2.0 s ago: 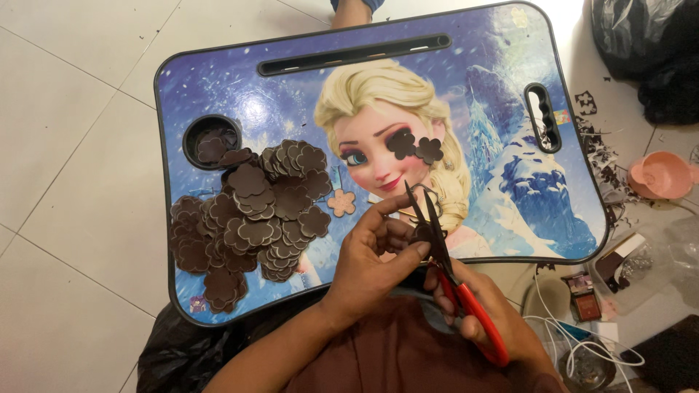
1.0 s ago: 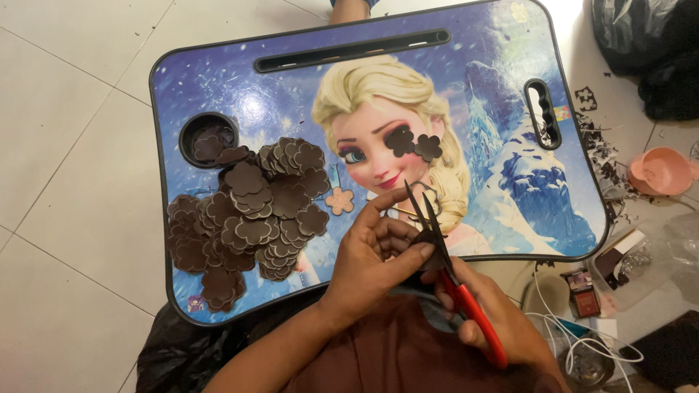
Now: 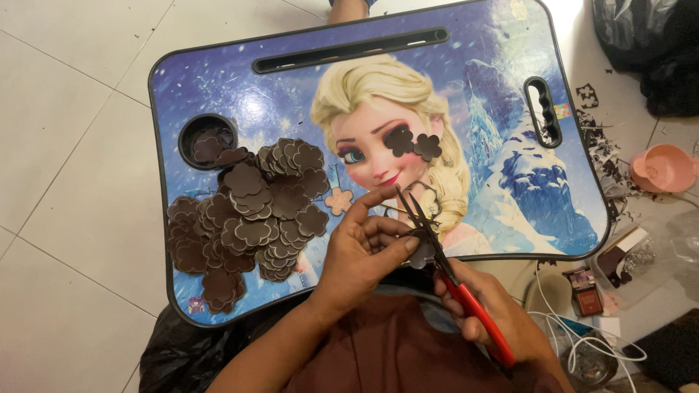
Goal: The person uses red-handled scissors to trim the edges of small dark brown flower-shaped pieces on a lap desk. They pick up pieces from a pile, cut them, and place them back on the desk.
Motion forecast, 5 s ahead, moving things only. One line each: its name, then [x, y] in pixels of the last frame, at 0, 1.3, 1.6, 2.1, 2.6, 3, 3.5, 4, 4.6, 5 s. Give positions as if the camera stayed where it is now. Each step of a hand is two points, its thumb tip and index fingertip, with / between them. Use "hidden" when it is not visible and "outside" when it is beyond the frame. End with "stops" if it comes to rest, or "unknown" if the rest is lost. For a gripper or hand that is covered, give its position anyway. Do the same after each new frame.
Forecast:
dark brown flower-shaped piece: [421, 250] [406, 237] [407, 223] [411, 230] [412, 232] [411, 229] [411, 226] [410, 225] [409, 224] [414, 228]
left hand: [411, 246]/[395, 192] [396, 227]/[382, 181] [410, 236]/[395, 188] [415, 243]/[399, 192] [418, 245]/[401, 192] [412, 241]/[397, 189] [403, 233]/[385, 182] [397, 225]/[375, 175] [395, 224]/[374, 176] [401, 227]/[383, 180]
right hand: [477, 326]/[437, 294] [471, 328]/[445, 301] [479, 322]/[437, 291] [471, 331]/[432, 278] [471, 325]/[438, 284] [471, 324]/[443, 292] [469, 327]/[444, 295] [465, 329]/[447, 299] [465, 326]/[451, 301] [472, 326]/[430, 291]

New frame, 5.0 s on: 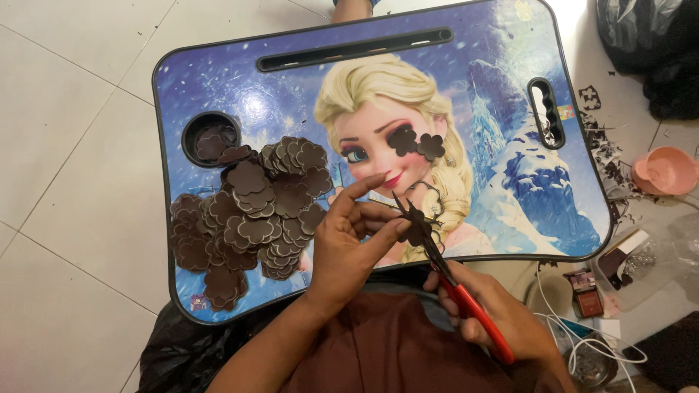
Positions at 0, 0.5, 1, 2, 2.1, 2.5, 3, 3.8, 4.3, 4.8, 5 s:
red-handled scissors: [450, 281] [450, 279] [452, 275] [454, 272] [454, 273] [455, 278] [456, 278] [456, 281] [458, 283] [474, 276] [504, 239]
dark brown flower-shaped piece: [416, 228] [421, 232] [424, 233] [429, 237] [430, 235] [435, 247] [432, 251] [422, 251] [419, 251] [405, 216] [389, 195]
left hand: [403, 227]/[385, 180] [409, 233]/[394, 186] [416, 243]/[401, 190] [429, 254]/[417, 200] [426, 247]/[413, 195] [425, 246]/[413, 193] [424, 251]/[409, 195] [412, 243]/[398, 187] [410, 242]/[397, 184] [392, 222]/[377, 174] [380, 208]/[359, 163]
right hand: [474, 326]/[431, 290] [471, 324]/[430, 288] [480, 314]/[430, 282] [475, 318]/[434, 287] [475, 316]/[434, 286] [484, 326]/[430, 276] [483, 326]/[434, 286] [478, 328]/[445, 295] [477, 328]/[448, 295] [469, 314]/[469, 280] [473, 277]/[496, 247]

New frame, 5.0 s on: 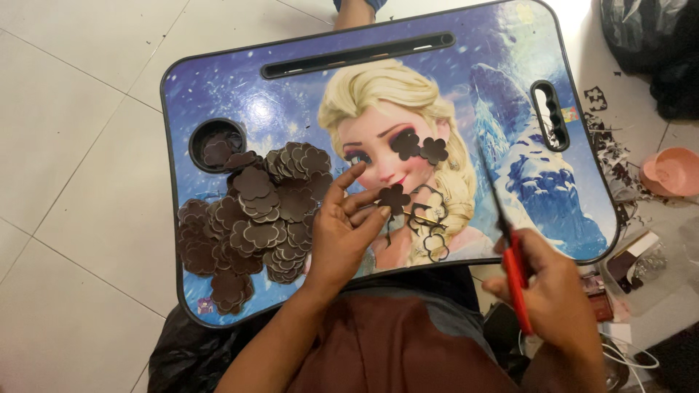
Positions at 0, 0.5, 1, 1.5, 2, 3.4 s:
red-handled scissors: [509, 242] [513, 194] [510, 192] [516, 186] [529, 175] [525, 173]
left hand: [383, 212]/[362, 167] [390, 207]/[369, 160] [355, 171]/[324, 127] [305, 208]/[287, 179] [315, 206]/[299, 181] [344, 234]/[328, 203]
right hand: [478, 281]/[501, 250] [483, 216]/[534, 212] [482, 211]/[529, 208] [492, 203]/[535, 202] [504, 189]/[548, 201] [501, 187]/[541, 193]

